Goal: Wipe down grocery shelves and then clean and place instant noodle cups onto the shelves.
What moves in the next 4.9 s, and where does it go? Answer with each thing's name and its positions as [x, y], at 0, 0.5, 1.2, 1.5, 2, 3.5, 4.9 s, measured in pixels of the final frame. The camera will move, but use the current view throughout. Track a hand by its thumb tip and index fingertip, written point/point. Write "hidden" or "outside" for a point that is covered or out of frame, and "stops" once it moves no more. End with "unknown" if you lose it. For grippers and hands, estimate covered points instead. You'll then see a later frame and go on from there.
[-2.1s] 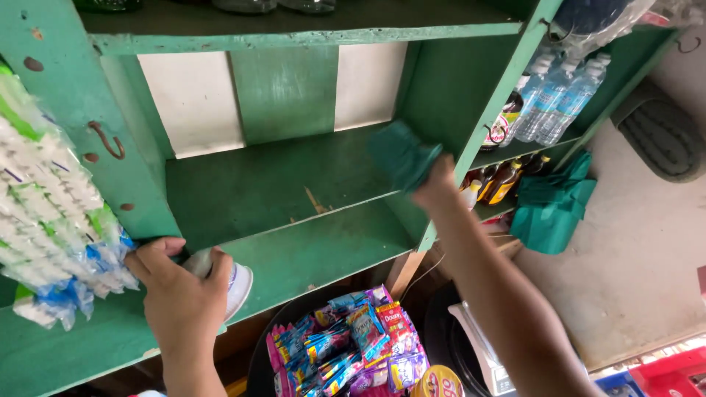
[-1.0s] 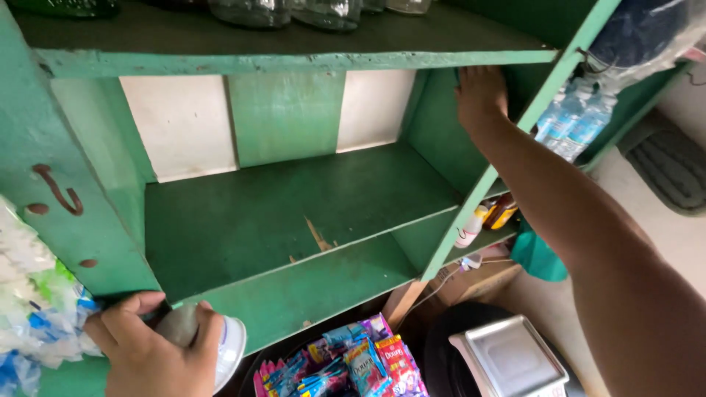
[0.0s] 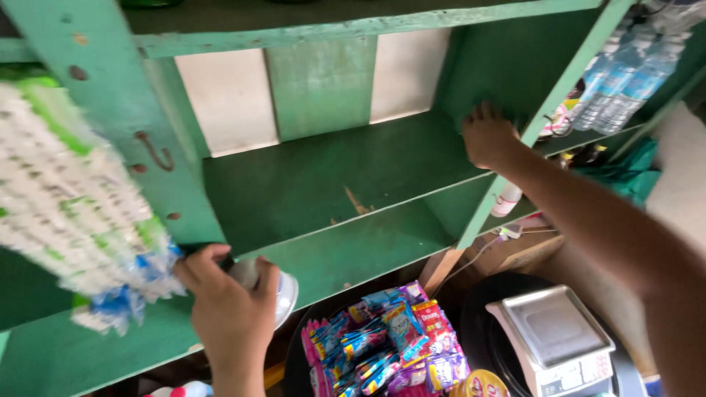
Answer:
green wiping cloth: [485, 112] [413, 99] [308, 80] [315, 111] [340, 120] [553, 347] [474, 353]
white and blue noodle cup: [268, 292] [266, 292] [267, 294] [270, 296] [269, 302] [520, 387] [450, 366]
left hand: [260, 259]/[217, 252] [259, 258]/[216, 251] [261, 267]/[214, 260] [260, 264]/[215, 257] [260, 269]/[214, 260] [512, 386]/[495, 364] [416, 375]/[418, 349]
right hand: [469, 136]/[469, 112] [356, 41]/[356, 32] [330, 95]/[320, 89] [355, 117]/[319, 116] [371, 121]/[349, 122] [587, 348]/[540, 335] [499, 370]/[474, 343]

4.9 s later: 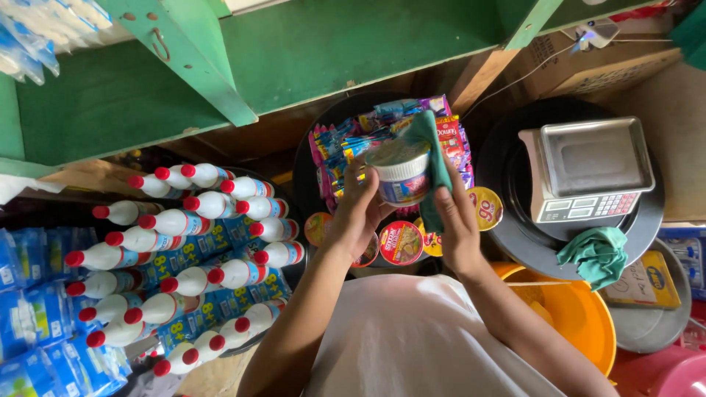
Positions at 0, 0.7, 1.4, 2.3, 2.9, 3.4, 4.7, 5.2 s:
green wiping cloth: [432, 165] [452, 131] [436, 145] [416, 161] [419, 158] [430, 167] [437, 166] [440, 185]
white and blue noodle cup: [399, 171] [428, 169] [407, 176] [402, 199] [396, 178] [391, 160] [503, 227] [533, 250]
left hand: [350, 166]/[377, 150] [416, 168]/[402, 138] [407, 162]/[421, 149] [379, 166]/[408, 148] [385, 158]/[417, 149] [374, 159]/[409, 146] [519, 244]/[481, 190] [538, 280]/[521, 207]
right hand: [449, 186]/[441, 158] [463, 173]/[455, 134] [450, 194]/[448, 147] [435, 208]/[422, 173] [437, 206]/[434, 166] [440, 222]/[428, 186] [515, 173]/[447, 171] [516, 181]/[461, 173]

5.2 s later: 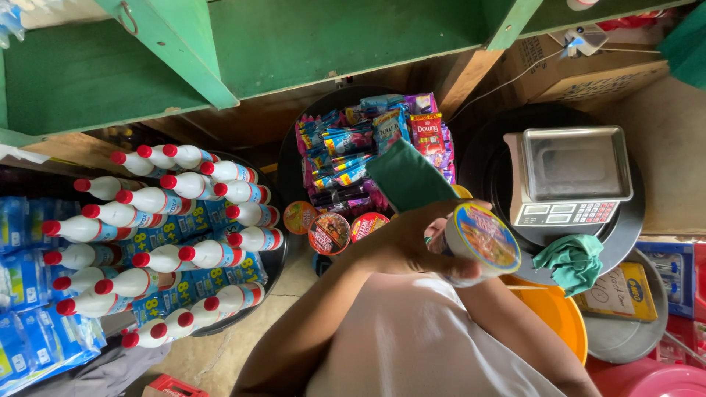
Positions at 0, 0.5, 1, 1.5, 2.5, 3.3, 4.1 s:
green wiping cloth: [408, 179] [403, 171] [381, 185] [397, 204] [326, 165] outside outside
white and blue noodle cup: [477, 243] [390, 183] [385, 167] [355, 154] [282, 128] outside outside
left hand: [473, 269]/[475, 202] [413, 213]/[393, 146] [397, 201]/[376, 142] [376, 184]/[344, 130] [284, 148]/[269, 114] outside outside
right hand: [481, 180]/[429, 169] [431, 180]/[418, 164] [397, 210]/[385, 162] [409, 230]/[387, 198] [324, 146]/[328, 134] outside outside

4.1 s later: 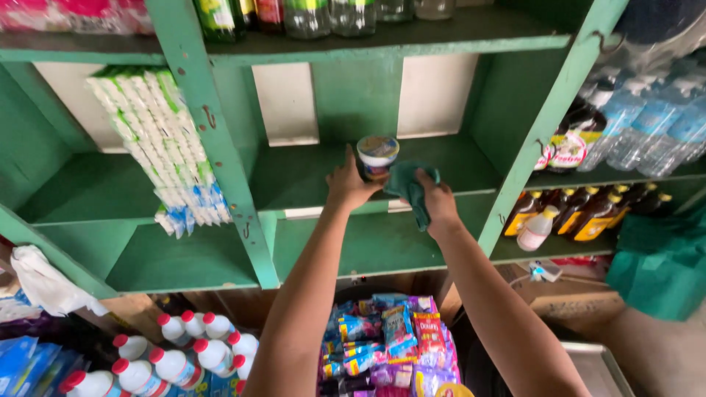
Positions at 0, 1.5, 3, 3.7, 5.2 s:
green wiping cloth: [410, 187] outside [470, 358] [423, 346] [409, 346]
yellow noodle cup: [450, 391] [450, 391] [431, 365] [403, 348] [404, 339]
left hand: [386, 185]/[353, 147] outside [446, 359]/[433, 347] [388, 338]/[392, 332] [380, 335]/[400, 332]
right hand: [416, 177]/[412, 182] outside/[546, 372] [472, 377]/[469, 341] [429, 362]/[421, 335] [416, 379]/[406, 339]

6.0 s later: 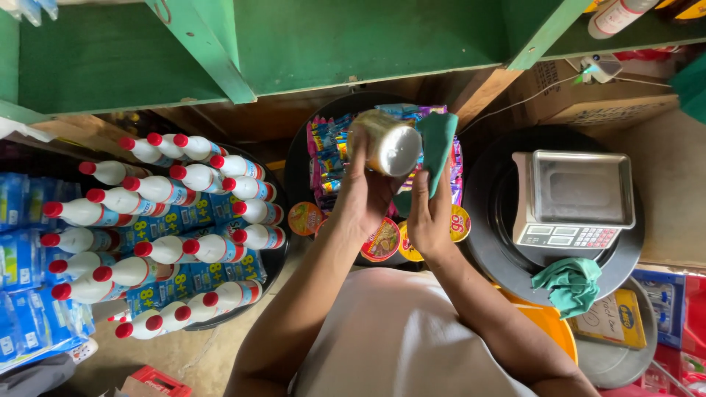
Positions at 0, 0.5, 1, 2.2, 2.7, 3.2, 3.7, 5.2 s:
green wiping cloth: [435, 149] [386, 157] [371, 168] [360, 181] [376, 192] [426, 193] [409, 183] outside
yellow noodle cup: [385, 143] [365, 155] [364, 148] [377, 149] [364, 156] [365, 165] [364, 161] outside
left hand: [351, 135]/[392, 133] [342, 142]/[379, 138] [340, 141]/[380, 141] [378, 181]/[368, 131] [373, 179]/[355, 127] [361, 171]/[349, 148] [336, 154]/[359, 140] outside
right hand: [422, 170]/[419, 144] [381, 189]/[395, 136] [370, 205]/[381, 153] [373, 219]/[361, 169] [388, 223]/[375, 184] [429, 168]/[413, 175] [385, 181]/[388, 171] outside

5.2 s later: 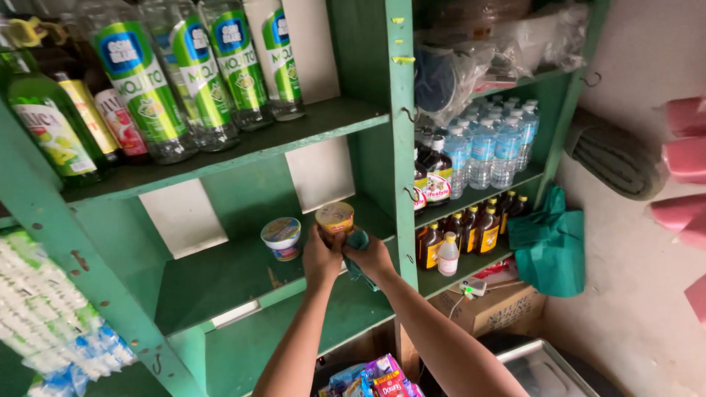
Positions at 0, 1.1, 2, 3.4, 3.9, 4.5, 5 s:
green wiping cloth: [356, 248] outside outside outside outside outside outside
left hand: [343, 232]/[324, 224] outside outside outside outside outside outside
right hand: [347, 244]/[356, 226] outside outside/[462, 382] outside outside outside outside

